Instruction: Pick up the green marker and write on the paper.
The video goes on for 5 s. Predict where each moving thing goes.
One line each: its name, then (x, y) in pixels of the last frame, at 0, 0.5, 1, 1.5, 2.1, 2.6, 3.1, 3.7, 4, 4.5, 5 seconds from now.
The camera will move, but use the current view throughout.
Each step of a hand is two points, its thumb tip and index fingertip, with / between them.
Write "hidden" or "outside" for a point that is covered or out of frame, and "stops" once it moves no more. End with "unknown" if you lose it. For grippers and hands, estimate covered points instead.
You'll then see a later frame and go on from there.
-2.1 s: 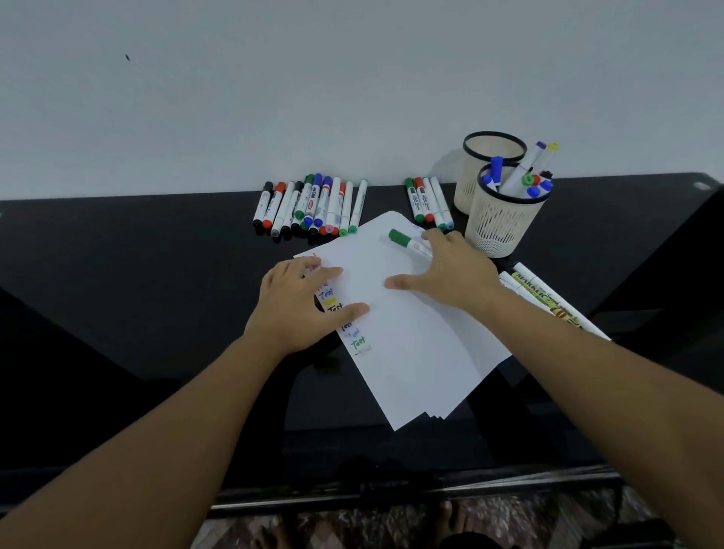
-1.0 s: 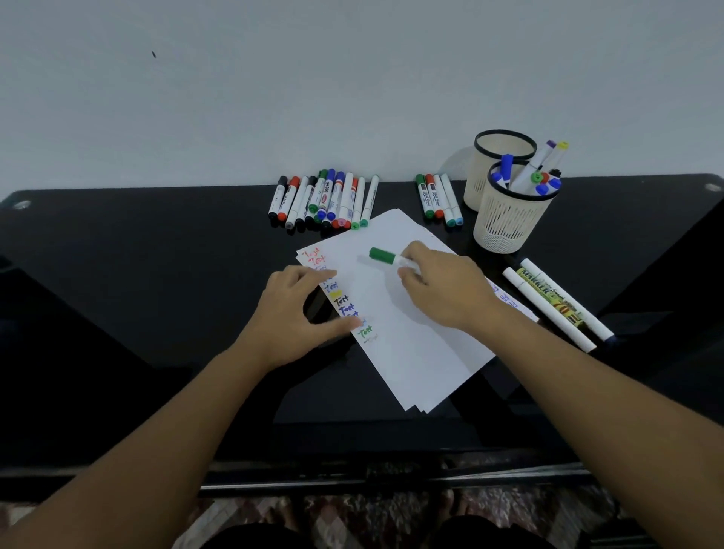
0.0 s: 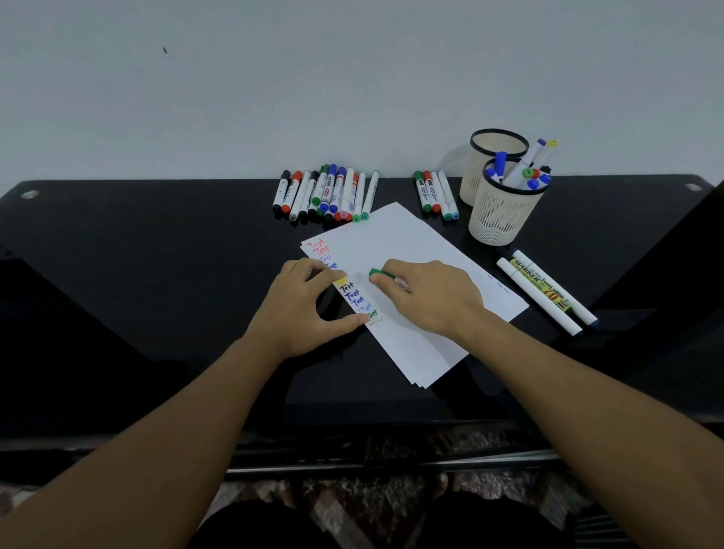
green whiteboard marker: (396, 281) (386, 280) (385, 280) (371, 294) (387, 253) (418, 283) (425, 309) (414, 306) (411, 308) (417, 306) (420, 305)
green marker cap: (379, 274) (370, 274) (369, 274) (352, 289) (337, 281) (335, 287) (333, 294) stops
left hand: (361, 317)/(343, 273) (358, 311)/(345, 279) (358, 310)/(343, 273) (344, 294)/(345, 277) (332, 293)/(326, 287) (336, 312)/(351, 286) (339, 310)/(356, 296) stops
right hand: (377, 271)/(391, 283) (375, 274)/(379, 274) (378, 277)/(377, 274) (359, 286)/(370, 288) (395, 264)/(373, 246) (394, 287)/(392, 289) (391, 307)/(396, 316) (385, 309)/(389, 315) (382, 312)/(386, 317) (387, 310)/(393, 317) (391, 306)/(396, 314)

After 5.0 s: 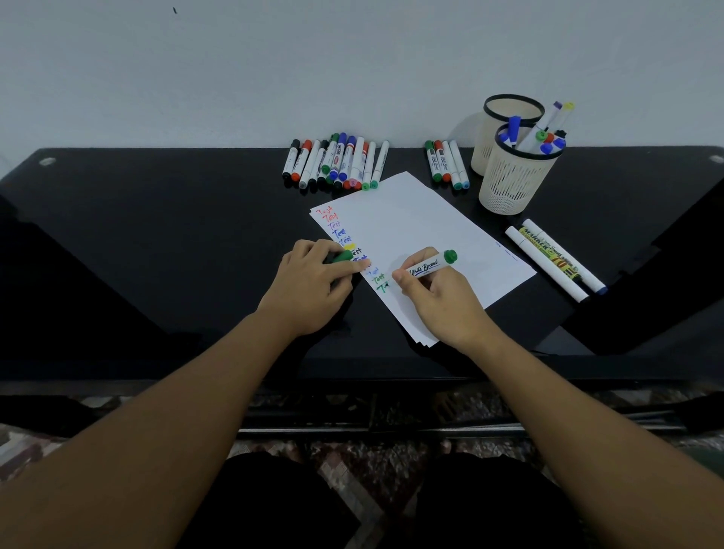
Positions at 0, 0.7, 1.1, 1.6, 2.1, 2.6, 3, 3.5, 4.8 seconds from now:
green whiteboard marker: (427, 267) (429, 266) (430, 265) (432, 264) (415, 260) (406, 253) (407, 264) (391, 270) (498, 154)
green marker cap: (342, 257) (342, 258) (343, 257) (342, 257) (345, 262) (343, 252) (357, 254) (373, 259) hidden
left hand: (345, 272)/(364, 261) (345, 272)/(364, 261) (346, 271)/(365, 260) (346, 271)/(365, 257) (342, 268)/(337, 261) (340, 259)/(342, 250) (351, 261)/(355, 248) (367, 262)/(365, 219) (373, 272)/(359, 251)
right hand: (398, 268)/(402, 275) (401, 268)/(403, 272) (403, 266)/(405, 270) (405, 264)/(409, 271) (418, 293)/(403, 230) (405, 262)/(404, 224) (408, 270)/(393, 256) (388, 273)/(371, 243) (473, 154)/(483, 153)

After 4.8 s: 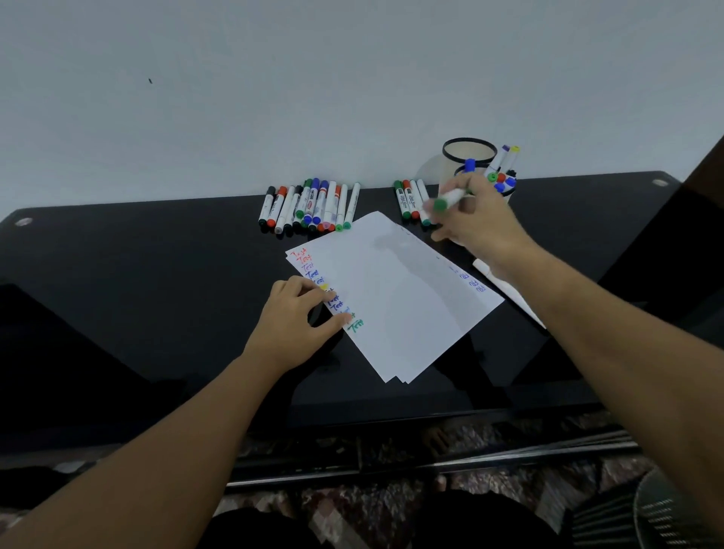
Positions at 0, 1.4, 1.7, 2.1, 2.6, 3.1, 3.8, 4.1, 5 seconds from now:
green whiteboard marker: (455, 197) (474, 180) (471, 185) stops
green whiteboard marker: (402, 200) (402, 200) (402, 200) (402, 200) (402, 200) (398, 206) (383, 211) (364, 267) (355, 281)
green marker cap: (398, 185) (398, 185) (398, 185) (398, 185) (398, 185) (392, 195) (368, 201) (342, 266) (337, 282)
left hand: (348, 314)/(334, 293) (346, 313)/(333, 292) (346, 313)/(334, 292) (343, 294)/(336, 275) (343, 292)/(333, 273) (344, 291)/(334, 272) (342, 291)/(333, 273) (330, 278)/(318, 240) (332, 287)/(331, 273)
right hand: (430, 200)/(440, 198) (465, 175)/(473, 171) (459, 175)/(462, 168) (406, 213)/(406, 209) (391, 229)/(394, 215) (391, 228)/(398, 223) (396, 224)/(392, 214) (378, 267)/(371, 262) (343, 278)/(349, 280)

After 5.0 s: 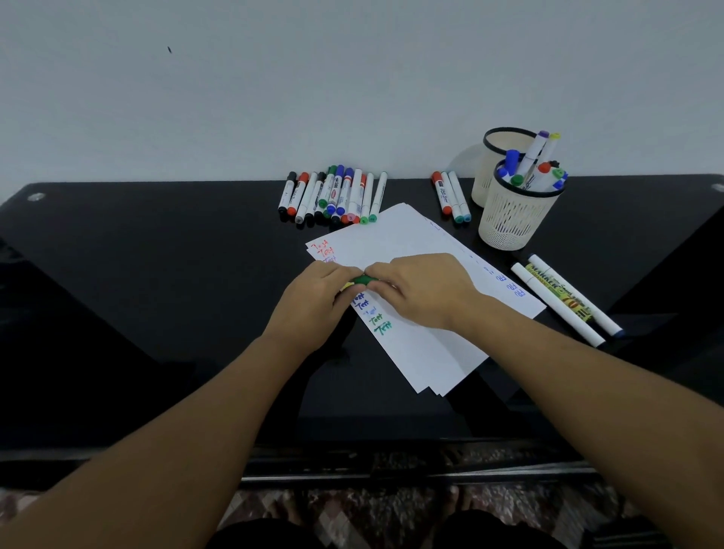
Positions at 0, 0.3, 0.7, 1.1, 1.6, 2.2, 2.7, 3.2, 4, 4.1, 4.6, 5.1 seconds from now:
green whiteboard marker: (381, 280) (383, 278) (414, 290) (433, 280) (439, 306) (437, 316) (437, 325) (432, 322) (438, 319) stops
green marker cap: (361, 280) (360, 278) (335, 288) (337, 290) (339, 293) (336, 293) hidden hidden hidden hidden hidden hidden
left hand: (357, 286)/(356, 271) (354, 285)/(353, 272) (339, 294)/(323, 297) (350, 314)/(353, 280) (360, 315)/(360, 292) (368, 320)/(360, 292) stops
right hand: (370, 278)/(374, 279) (368, 276)/(371, 264) (417, 273)/(390, 265) (410, 277)/(399, 279) (404, 306)/(408, 303) (404, 322)/(408, 319) (404, 328)/(407, 326) (401, 327)/(401, 328) (409, 324)/(410, 328) stops

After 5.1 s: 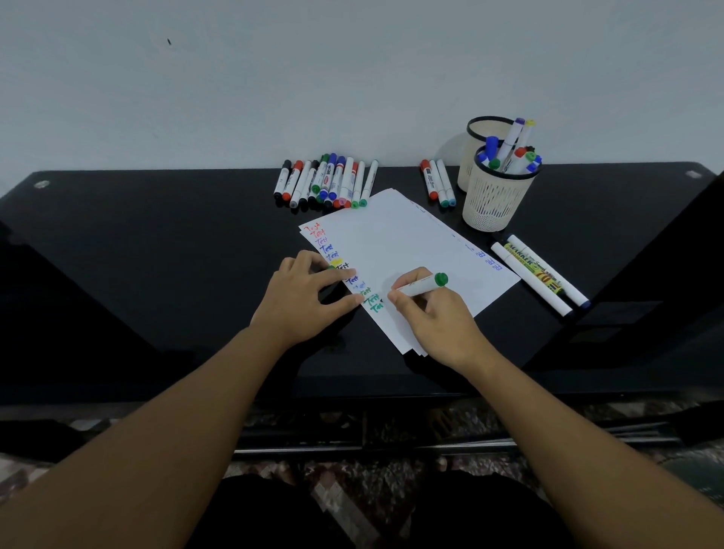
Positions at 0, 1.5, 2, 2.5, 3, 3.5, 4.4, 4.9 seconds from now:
green whiteboard marker: (417, 288) (381, 272) (384, 267) (390, 262) (375, 264) (372, 265) (405, 267) (409, 262)
green marker cap: hidden (329, 266) (329, 261) (305, 240) (329, 249) (353, 254) (390, 255) (396, 226)
left hand: (356, 294)/(351, 270) (327, 273)/(329, 260) (327, 269)/(328, 249) (313, 239)/(302, 228) (332, 246)/(324, 240) (344, 256)/(347, 252) (349, 277)/(344, 263) (349, 276)/(345, 262)
right hand: (393, 290)/(393, 294) (378, 276)/(372, 264) (381, 271)/(374, 257) (385, 268)/(379, 254) (371, 270)/(364, 253) (364, 267)/(352, 230) (395, 265)/(378, 240) (404, 248)/(379, 238)

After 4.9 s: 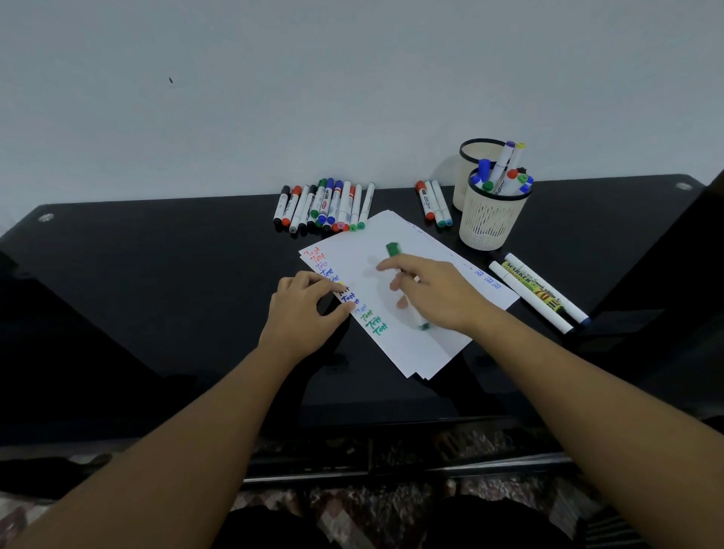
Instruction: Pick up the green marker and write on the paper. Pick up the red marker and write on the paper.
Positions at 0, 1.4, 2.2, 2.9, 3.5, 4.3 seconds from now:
green whiteboard marker: (408, 285) (504, 171) (497, 185) stops
red whiteboard marker: (425, 200) (425, 200) (425, 200) (425, 200) (416, 212) (376, 261)
left hand: (349, 301)/(345, 286) (351, 301)/(344, 288) (352, 299)/(343, 288) (354, 292)/(346, 277) (354, 292)/(345, 276) (342, 283)/(339, 273)
right hand: (403, 272)/(378, 263) (492, 170)/(507, 177) (442, 197)/(438, 195) (407, 233)/(422, 228) (410, 222)/(419, 215) (373, 251)/(369, 258)

